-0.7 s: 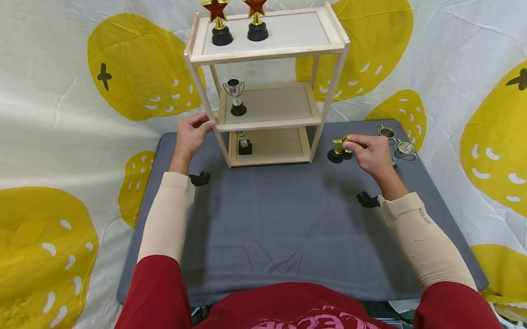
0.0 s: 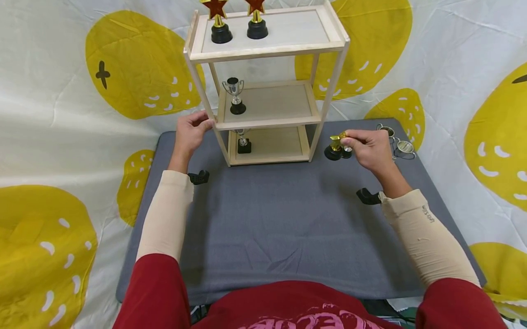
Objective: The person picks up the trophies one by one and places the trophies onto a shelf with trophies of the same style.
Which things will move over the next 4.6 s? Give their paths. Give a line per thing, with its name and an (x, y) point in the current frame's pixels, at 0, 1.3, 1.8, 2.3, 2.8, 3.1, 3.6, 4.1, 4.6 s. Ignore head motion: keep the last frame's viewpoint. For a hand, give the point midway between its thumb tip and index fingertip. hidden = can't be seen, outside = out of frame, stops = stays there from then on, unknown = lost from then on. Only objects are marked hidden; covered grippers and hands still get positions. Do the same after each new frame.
gold and red star trophy: (334, 147) (328, 145) (325, 145) (323, 143) (322, 143) (320, 142) (318, 142) stops
right hand: (347, 138) (341, 135) (339, 134) (336, 133) (335, 131) (333, 130) (330, 130) (329, 129) (327, 128)

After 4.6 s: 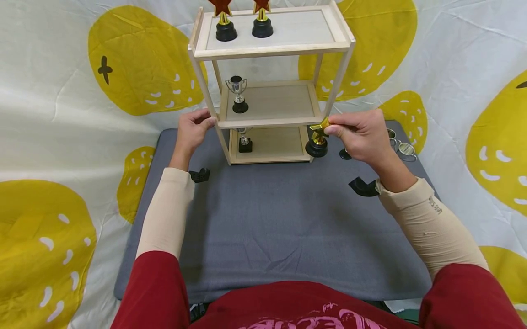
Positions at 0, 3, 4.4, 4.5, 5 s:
gold and red star trophy: (318, 140) (319, 116) (321, 111) stops
right hand: (331, 128) (332, 101) (335, 94) stops

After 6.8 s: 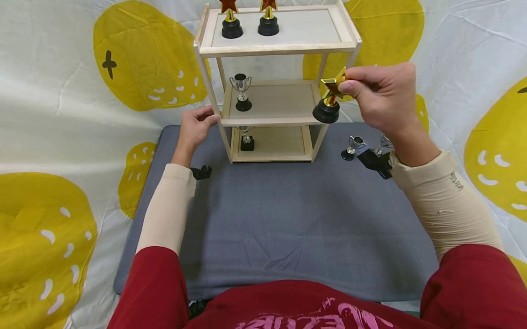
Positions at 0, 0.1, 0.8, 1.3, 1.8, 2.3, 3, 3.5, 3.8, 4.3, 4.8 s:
gold and red star trophy: (329, 101) (329, 101) (330, 97) (330, 95) (331, 92) (331, 89) (331, 84) (331, 81) (331, 78) (331, 75) (332, 72)
right hand: (344, 81) (344, 81) (345, 77) (346, 74) (347, 71) (346, 68) (346, 60) (346, 54) (346, 52) (346, 48) (348, 44)

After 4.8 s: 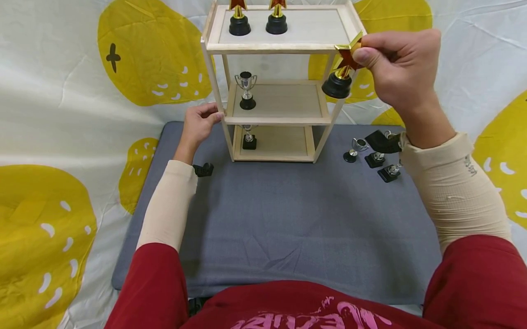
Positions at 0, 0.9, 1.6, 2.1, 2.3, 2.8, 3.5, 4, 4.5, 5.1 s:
gold and red star trophy: (343, 72) (344, 66) (346, 61) (346, 58) (347, 57) (349, 54) (351, 49) (352, 46) (353, 43) (355, 40)
right hand: (360, 44) (363, 35) (365, 30) (367, 26) (368, 25) (371, 19) (374, 12) (375, 9) (375, 6) (376, 5)

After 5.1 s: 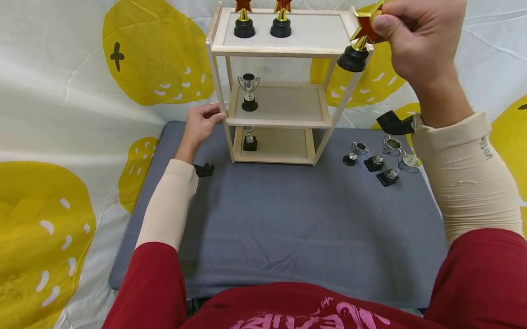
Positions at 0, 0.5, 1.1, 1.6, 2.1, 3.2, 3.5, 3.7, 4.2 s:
gold and red star trophy: (359, 44) (359, 43) (359, 38) (356, 35) (352, 33) (348, 25) stops
right hand: (381, 10) (383, 7) (380, 0) (375, 1) outside outside outside outside outside

